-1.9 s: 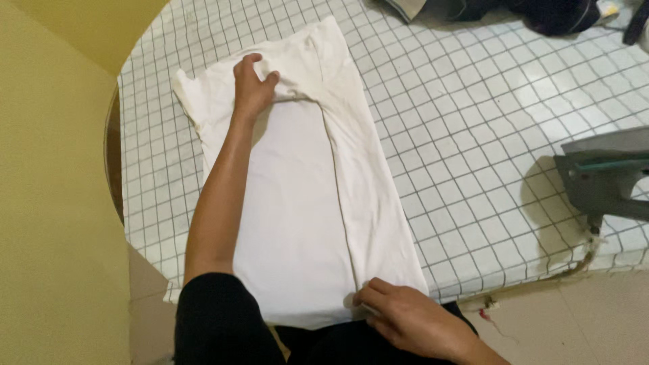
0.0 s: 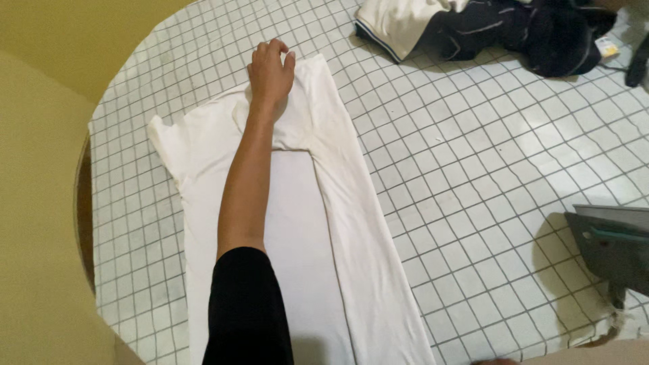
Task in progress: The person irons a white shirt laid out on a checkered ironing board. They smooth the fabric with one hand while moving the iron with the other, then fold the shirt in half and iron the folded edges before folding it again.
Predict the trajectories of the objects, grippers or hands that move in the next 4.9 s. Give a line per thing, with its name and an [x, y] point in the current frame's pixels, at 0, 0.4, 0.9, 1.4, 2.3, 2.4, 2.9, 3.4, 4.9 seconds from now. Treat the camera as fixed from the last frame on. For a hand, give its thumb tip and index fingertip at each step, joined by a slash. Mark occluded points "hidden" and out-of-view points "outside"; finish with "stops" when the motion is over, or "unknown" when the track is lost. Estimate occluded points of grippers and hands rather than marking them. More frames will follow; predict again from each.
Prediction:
white T-shirt: [289, 223] [303, 232] [299, 225] [298, 220] [297, 226] [297, 225] [298, 219] [299, 216] [300, 240]
left hand: [291, 55]/[283, 51] [258, 97]/[247, 96] [249, 90]/[240, 90] [238, 97]/[227, 98] [260, 149]/[251, 144] [260, 153]/[249, 145] [287, 130]/[272, 109] [286, 118]/[247, 102] [325, 168]/[317, 171]

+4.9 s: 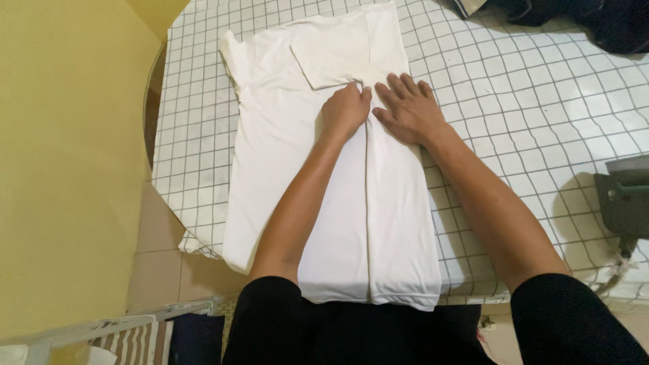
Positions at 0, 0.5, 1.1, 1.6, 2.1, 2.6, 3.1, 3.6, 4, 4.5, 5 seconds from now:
white T-shirt: [330, 157] [330, 158] [339, 148] [339, 159] [350, 163] [343, 148] stops
gray clothes iron: [626, 203] [626, 203] [626, 203] [626, 203] [619, 151] [382, 40] [386, 32] [387, 33] [406, 26] [401, 21] [391, 13]
left hand: [366, 93]/[357, 97] [370, 83]/[362, 88] [376, 105]/[373, 93] [434, 197]/[438, 158] [331, 58]/[320, 45] [310, 37]/[304, 36] [305, 29]/[298, 31] [299, 27]/[296, 29] stops
right hand: [377, 113]/[382, 86] [364, 217]/[368, 179] [424, 301]/[427, 270] outside outside outside outside outside outside outside outside

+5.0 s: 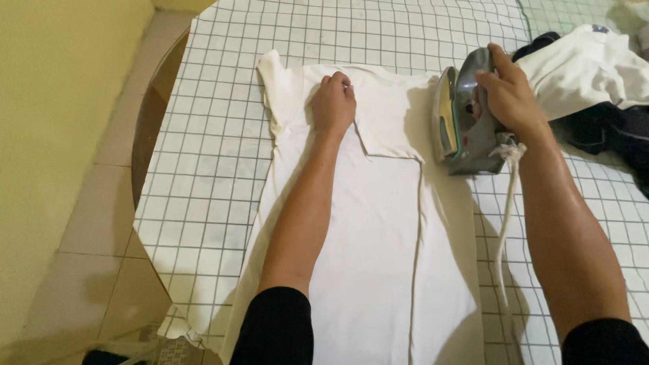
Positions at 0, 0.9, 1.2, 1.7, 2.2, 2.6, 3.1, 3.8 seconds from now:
white T-shirt: [365, 218] [365, 219] [370, 216] [365, 216] [370, 217] [369, 217] [359, 220] [367, 233]
gray clothes iron: [467, 118] [434, 126] [468, 148] [452, 149] [427, 140] [401, 120] [454, 133] [476, 246]
left hand: [351, 85]/[347, 81] [364, 155]/[370, 152] [365, 154]/[370, 151] [375, 153]/[371, 149] [374, 156]/[369, 147] [376, 153]/[371, 148] [369, 154]/[381, 142] [415, 199]/[403, 199]
right hand: [483, 67]/[489, 43] [437, 86]/[438, 58] [464, 118]/[456, 83] [436, 137]/[419, 116] [400, 106]/[387, 89] [386, 76]/[381, 59] [464, 80]/[464, 57] [474, 196]/[469, 163]

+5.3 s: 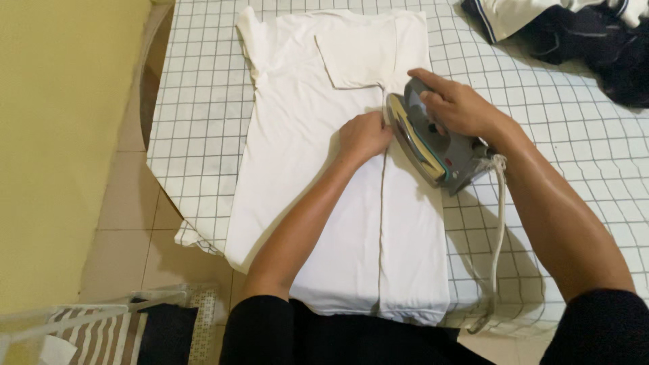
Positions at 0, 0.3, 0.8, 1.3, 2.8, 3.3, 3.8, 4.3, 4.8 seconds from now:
gray clothes iron: [436, 140] [431, 125] [446, 122] [434, 132] [427, 176] [418, 136] [427, 186] [427, 187] [425, 210]
left hand: [392, 128]/[386, 130] [391, 129]/[382, 131] [391, 130]/[381, 136] [390, 129]/[381, 132] [386, 180]/[378, 177] [387, 180]/[378, 176] [382, 168]/[374, 168] [384, 291]/[382, 283] [395, 258]/[386, 257]
right hand: [427, 100]/[415, 77] [436, 83]/[434, 60] [453, 72]/[450, 48] [439, 71]/[440, 47] [427, 120]/[422, 93] [418, 95]/[417, 70] [431, 145]/[433, 117] [430, 148]/[429, 119] [426, 165]/[425, 135]

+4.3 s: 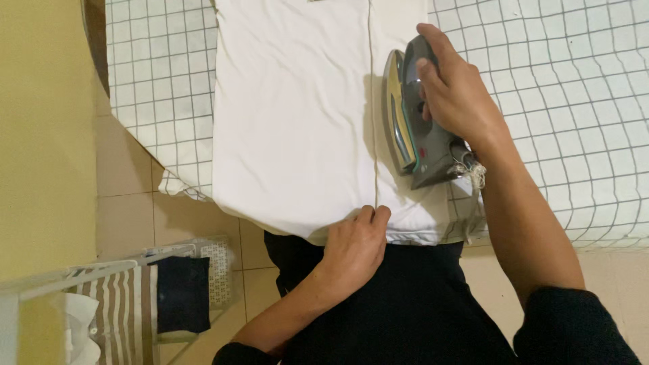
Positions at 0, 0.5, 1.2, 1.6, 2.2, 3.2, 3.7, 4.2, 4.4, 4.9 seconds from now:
white T-shirt: [327, 96] [335, 108] [336, 111] [334, 107] [332, 133] [335, 182] [338, 189] [343, 187] [338, 190] [336, 170]
gray clothes iron: [423, 117] [422, 142] [422, 145] [438, 140] [460, 194] [467, 181] [462, 187] [461, 189] [480, 177] [472, 197]
left hand: [383, 230]/[381, 223] [393, 197]/[383, 197] [387, 207]/[377, 211] [386, 206]/[376, 209] [386, 214]/[377, 219] [437, 286]/[438, 281] [436, 281]/[436, 269] [446, 287]/[448, 285] [447, 285]/[448, 283] [407, 270]/[414, 271]
right hand: [425, 69]/[423, 35] [421, 90]/[419, 56] [422, 108]/[422, 73] [440, 89]/[443, 56] [473, 149]/[470, 113] [472, 123]/[465, 139] [460, 130]/[455, 149] [462, 130]/[454, 138] [481, 127]/[471, 139] [476, 150]/[470, 110]

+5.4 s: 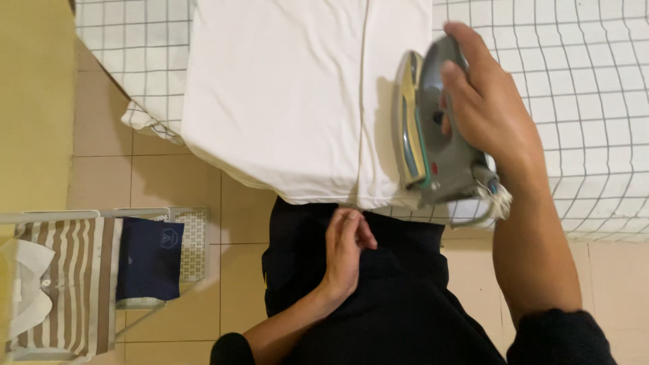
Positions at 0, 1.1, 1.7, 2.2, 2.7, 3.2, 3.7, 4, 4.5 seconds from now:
white T-shirt: [309, 86] [313, 55] [313, 38] [318, 39] [324, 41] [324, 41] [324, 41] [326, 38] [319, 30]
gray clothes iron: [441, 124] [442, 135] [436, 105] [415, 196] [612, 86] [583, 102] [586, 95] stops
left hand: [357, 210]/[367, 214] [363, 199]/[355, 200] [367, 208]/[358, 209] [364, 214]/[357, 215] [339, 200]/[336, 200] [216, 117]/[206, 111] outside outside outside
right hand: [447, 66]/[446, 26] [458, 87]/[458, 48] [439, 41]/[441, 4] [424, 177]/[417, 138] [624, 93]/outside [589, 116]/[600, 105] [611, 130]/[608, 117] [436, 35]/[430, 14] outside

